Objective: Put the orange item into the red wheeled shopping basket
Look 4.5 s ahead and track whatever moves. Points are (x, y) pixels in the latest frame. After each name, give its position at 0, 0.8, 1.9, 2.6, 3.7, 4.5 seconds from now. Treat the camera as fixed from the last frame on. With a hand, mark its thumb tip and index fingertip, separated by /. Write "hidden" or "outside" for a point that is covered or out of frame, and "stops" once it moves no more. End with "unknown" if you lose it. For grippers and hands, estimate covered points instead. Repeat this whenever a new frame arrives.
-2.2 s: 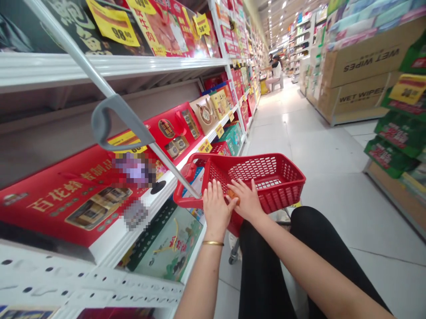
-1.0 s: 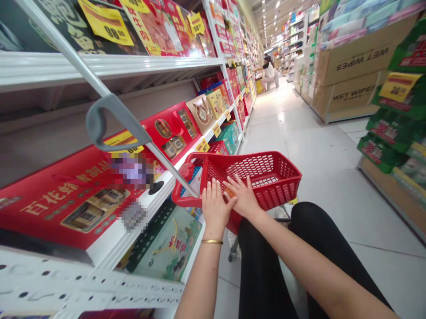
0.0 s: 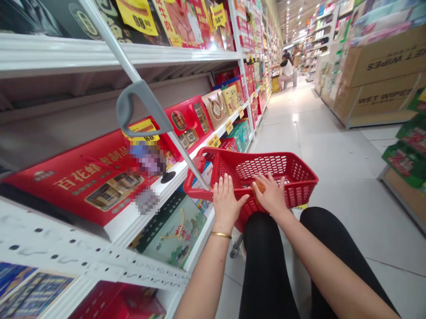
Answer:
small orange item: (260, 186) (242, 190) (261, 188) (247, 191) (267, 187) (242, 190)
right hand: (253, 184)/(252, 176) (239, 189)/(237, 179) (257, 185)/(256, 176) (245, 187)/(243, 179) (261, 185)/(260, 177) (242, 190)/(239, 181)

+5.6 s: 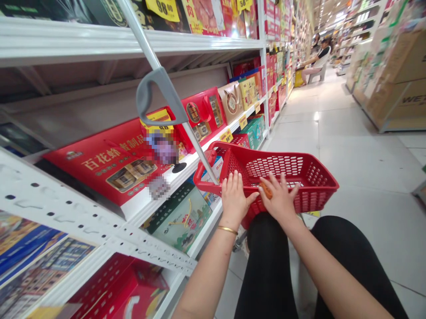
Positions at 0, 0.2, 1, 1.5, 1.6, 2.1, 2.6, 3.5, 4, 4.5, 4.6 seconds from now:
small orange item: (266, 190) (260, 189) (292, 188) (267, 190) (286, 189) (265, 189) (252, 188) (294, 189) (275, 190) (253, 189) (264, 189)
right hand: (264, 188)/(262, 178) (259, 188)/(256, 178) (286, 184)/(285, 177) (264, 187)/(262, 179) (279, 185)/(278, 177) (264, 187)/(261, 177) (251, 188)/(249, 178) (287, 186)/(286, 177) (273, 186)/(271, 178) (252, 189)/(250, 180) (261, 188)/(259, 179)

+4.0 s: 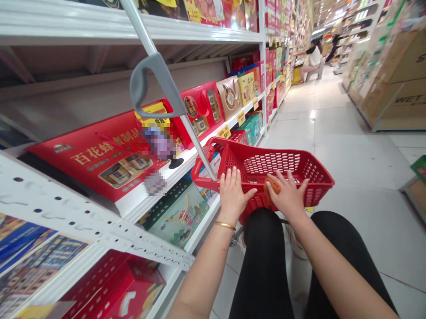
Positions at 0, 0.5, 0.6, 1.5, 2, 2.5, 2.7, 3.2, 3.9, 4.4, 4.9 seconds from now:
small orange item: (274, 186) (251, 185) (262, 185) (299, 185) (279, 185) (255, 186) (287, 185) (256, 184) (268, 185) (249, 184) (281, 182)
right hand: (271, 183)/(270, 175) (250, 186)/(249, 176) (259, 184)/(257, 175) (290, 180)/(289, 174) (277, 183)/(275, 175) (251, 185)/(249, 176) (282, 182)/(281, 175) (252, 183)/(251, 176) (266, 183)/(266, 171) (249, 184)/(248, 172) (275, 180)/(275, 172)

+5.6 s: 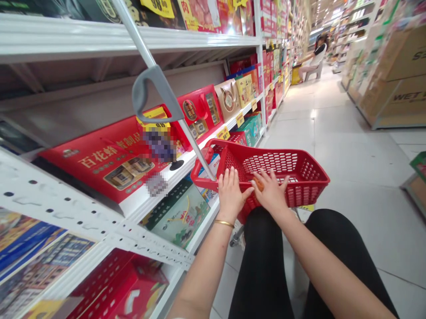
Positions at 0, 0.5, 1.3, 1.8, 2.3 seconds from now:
small orange item: (258, 183) (284, 181) (250, 183) (269, 183) (291, 181)
right hand: (255, 181)/(255, 173) (278, 178)/(278, 172) (250, 182)/(248, 174) (265, 180)/(265, 173) (284, 178)/(284, 172)

